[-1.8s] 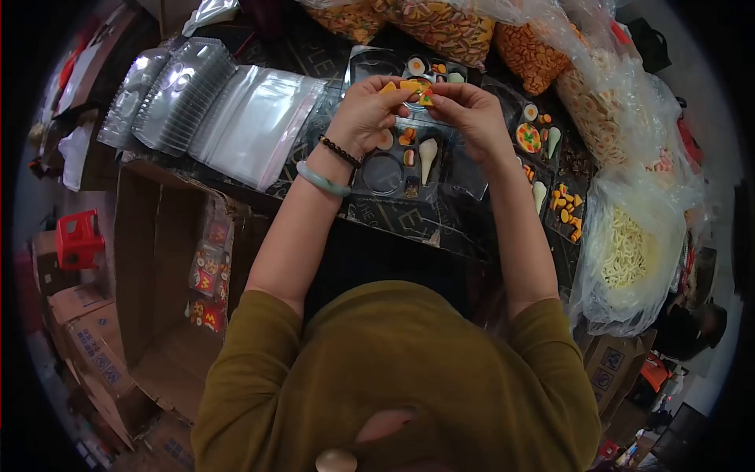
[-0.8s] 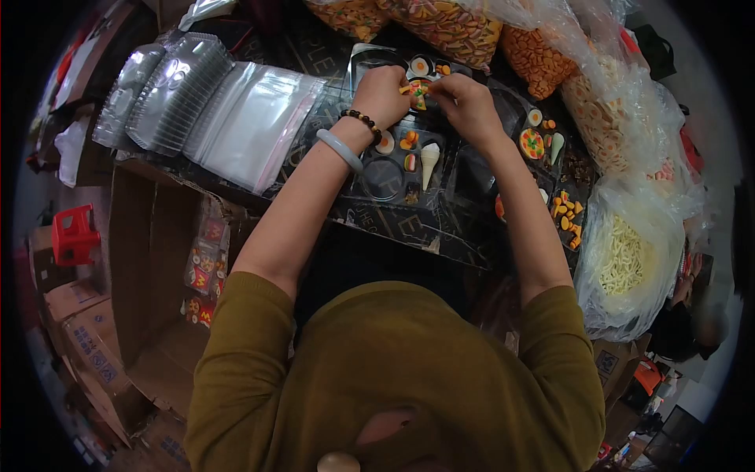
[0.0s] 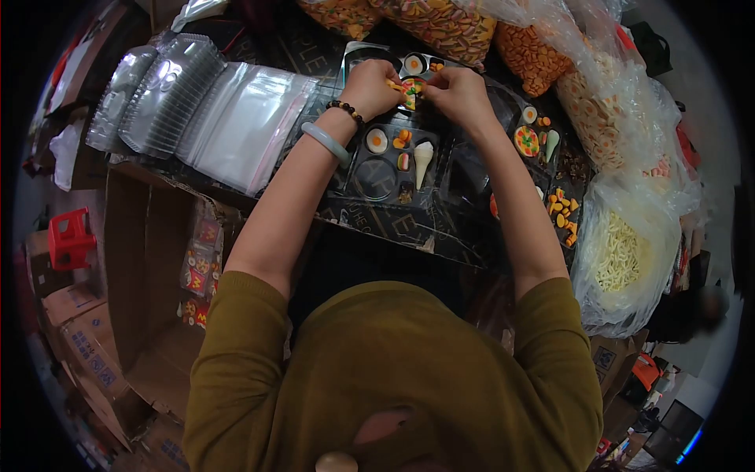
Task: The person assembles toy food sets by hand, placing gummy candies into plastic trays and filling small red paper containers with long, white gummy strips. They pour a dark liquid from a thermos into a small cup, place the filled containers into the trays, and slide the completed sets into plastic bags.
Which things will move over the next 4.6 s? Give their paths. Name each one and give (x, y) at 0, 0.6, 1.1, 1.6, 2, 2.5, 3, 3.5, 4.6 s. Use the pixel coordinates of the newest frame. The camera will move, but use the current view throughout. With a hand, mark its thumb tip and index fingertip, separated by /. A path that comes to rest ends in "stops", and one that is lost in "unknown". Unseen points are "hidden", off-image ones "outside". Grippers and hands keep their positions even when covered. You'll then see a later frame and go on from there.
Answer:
gummy pizza slices: hidden hidden hidden hidden hidden hidden (391, 130) (374, 182) (366, 168)
left hand: (404, 99)/(393, 86) (406, 98)/(396, 83) (411, 87)/(406, 82) (404, 100)/(396, 85) (403, 102)/(396, 88) (404, 63)/(400, 74) (382, 109)/(396, 107) (361, 173)/(370, 175) (357, 166)/(347, 156)
right hand: (425, 86)/(432, 83) (411, 85)/(414, 80) (432, 79)/(429, 84) (430, 101)/(430, 96) (425, 109)/(426, 107) (427, 107)/(431, 103) (406, 131)/(406, 125) (387, 171)/(390, 172) (381, 172)/(378, 164)

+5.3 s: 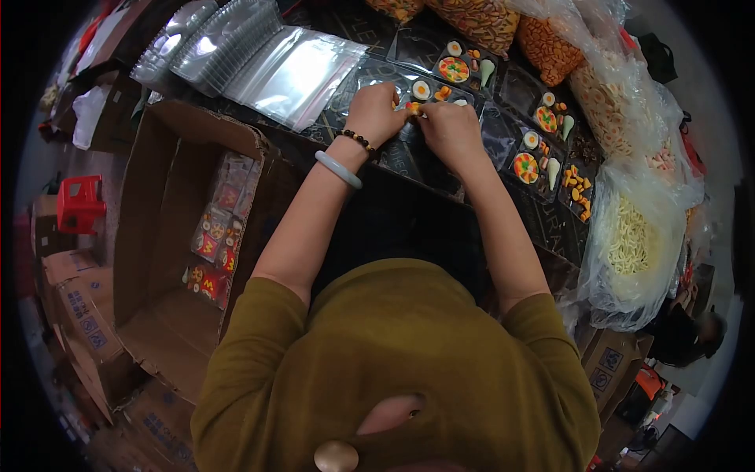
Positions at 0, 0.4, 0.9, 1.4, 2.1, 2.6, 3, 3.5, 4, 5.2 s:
left hand: (407, 113)/(392, 102) (404, 109)/(403, 103) (404, 104)/(406, 92) (391, 110)/(385, 82) (392, 124)/(400, 112) (408, 130)/(403, 125) (410, 126)/(399, 121) (406, 120)/(405, 111) outside (419, 48)/(421, 44)
right hand: (421, 118)/(427, 118) (422, 113)/(426, 114) (422, 107)/(423, 104) (416, 109)/(414, 103) (428, 117)/(429, 112) (435, 127)/(436, 122) (432, 121)/(438, 122) (430, 116)/(437, 120) (456, 118)/(459, 110) (452, 54)/(452, 46)

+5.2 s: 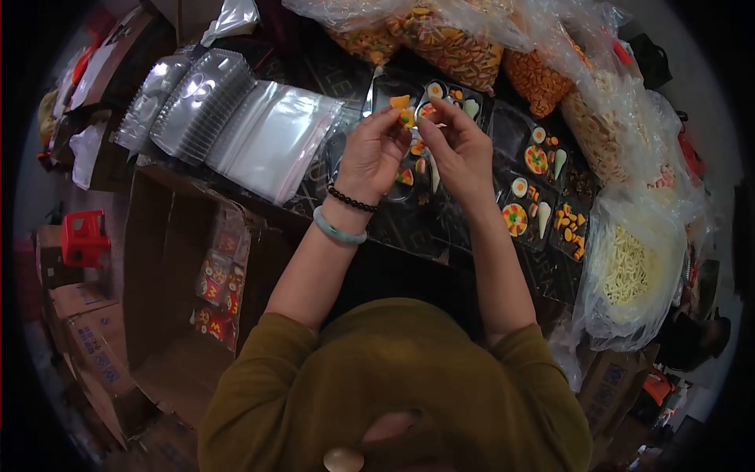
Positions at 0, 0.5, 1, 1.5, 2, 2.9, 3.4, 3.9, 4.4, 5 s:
gummy pizza slices: (406, 176) (406, 176) (389, 178) (389, 175) (394, 181) (396, 174) (401, 177) stops
few orange gummy wedges: (402, 110) (359, 173) hidden hidden hidden hidden hidden hidden hidden hidden
left hand: (391, 111)/(394, 106) (347, 169)/(359, 165) (375, 183)/(374, 179) (378, 190)/(378, 186) (381, 205)/(388, 193) (392, 207)/(401, 188) (405, 161)/(415, 136) outside (482, 129)/(491, 111) (484, 183)/(489, 168)
right hand: (425, 121)/(425, 108) (421, 174)/(417, 168) (403, 193)/(407, 189) (398, 192)/(394, 185) (423, 204)/(422, 195) (412, 218)/(419, 191) (419, 165)/(430, 141) (463, 185)/(469, 168) (664, 129)/(665, 125) (643, 74)/(646, 75)

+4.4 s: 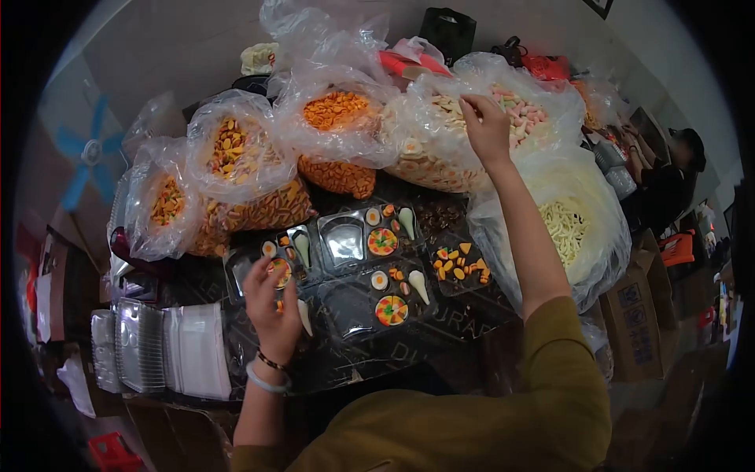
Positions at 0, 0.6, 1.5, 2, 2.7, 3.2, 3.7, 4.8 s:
red paper fry container: (399, 63) (403, 61) (440, 218) (444, 261) (452, 268) (458, 270) (453, 271) (412, 264)
left hand: (291, 285)/(284, 268) (329, 316)/(325, 301) (436, 251)/(430, 191) (435, 274)/(438, 230) (444, 281)/(446, 234) (454, 284)/(453, 237) (443, 285)/(449, 238) (435, 280)/(401, 239)
right hand: (463, 101)/(463, 96) (425, 63)/(429, 61) (463, 207)/(466, 204) (451, 243)/(457, 240) (454, 251)/(461, 244) (458, 249)/(463, 239) (458, 253)/(461, 244) (487, 228)/(486, 224)

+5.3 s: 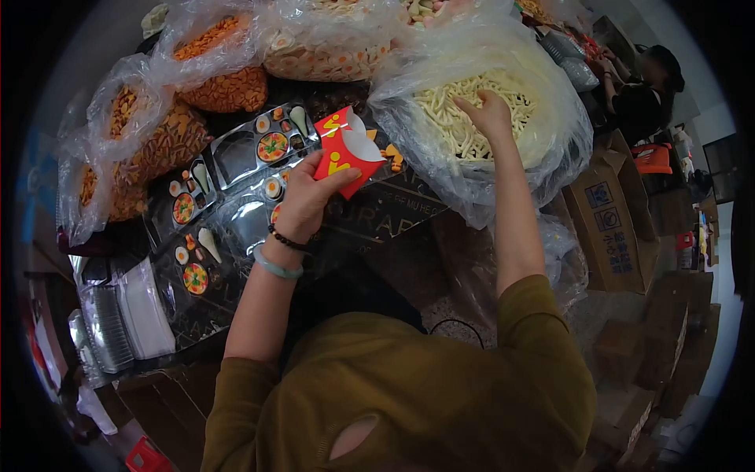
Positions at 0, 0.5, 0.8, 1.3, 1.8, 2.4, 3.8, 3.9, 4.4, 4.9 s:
red paper fry container: (350, 159) (420, 133) (422, 123) (410, 140) (413, 135) (412, 132) (381, 153) (361, 165) (196, 273) (138, 231)
left hand: (355, 170)/(344, 150) (425, 131)/(417, 128) (421, 113)/(414, 113) (423, 125)/(406, 124) (426, 118)/(406, 119) (419, 110)/(412, 114) (392, 144)/(371, 137) (369, 163)/(345, 153) (188, 263)/(183, 267) (110, 262)/(100, 278)
right hand: (451, 104)/(474, 97) (465, 91)/(470, 92) (439, 107)/(445, 102) (422, 138)/(418, 139) (456, 150)/(461, 147) (429, 132)/(426, 125) (402, 160)/(395, 150) (378, 171)/(370, 163) (200, 263)/(199, 261) (133, 227)/(141, 220)

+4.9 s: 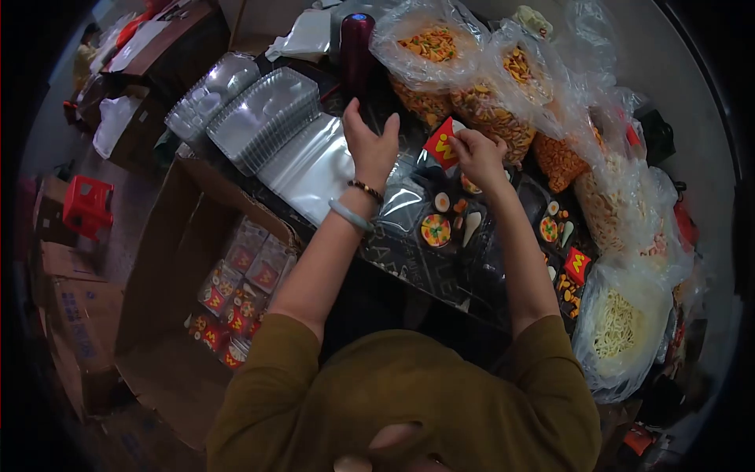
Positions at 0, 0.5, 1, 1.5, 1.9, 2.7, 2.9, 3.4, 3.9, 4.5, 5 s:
red paper fry container: (444, 144) (436, 158) (444, 157) stops
maroon thermos: (356, 65) (355, 55) (397, 80) (515, 267) (556, 330) (590, 328) (589, 328) (585, 335) (586, 336) (613, 345) (613, 347)
maroon thermos cup lid: (357, 28) (357, 25) (429, 35) (585, 266) (613, 362) (626, 344) (631, 352) (628, 352) (641, 363) (613, 389) (597, 393)
left hand: (396, 117)/(354, 102) (380, 65)/(346, 54) (419, 101)/(383, 67) (512, 299)/(516, 241) (542, 341)/(553, 299) (582, 348)/(598, 315) (581, 350)/(598, 317) (580, 357)/(595, 326) (577, 357)/(596, 322) (602, 356)/(625, 347) (604, 358)/(624, 349)
right hand: (451, 138)/(453, 142) (444, 149)/(445, 143) (428, 59)/(462, 20) (542, 248)/(542, 179) (584, 347)/(602, 292) (612, 340)/(627, 320) (612, 349)/(626, 317) (612, 352)/(624, 326) (626, 360)/(635, 336) (609, 397)/(611, 375) (589, 397)/(589, 374)

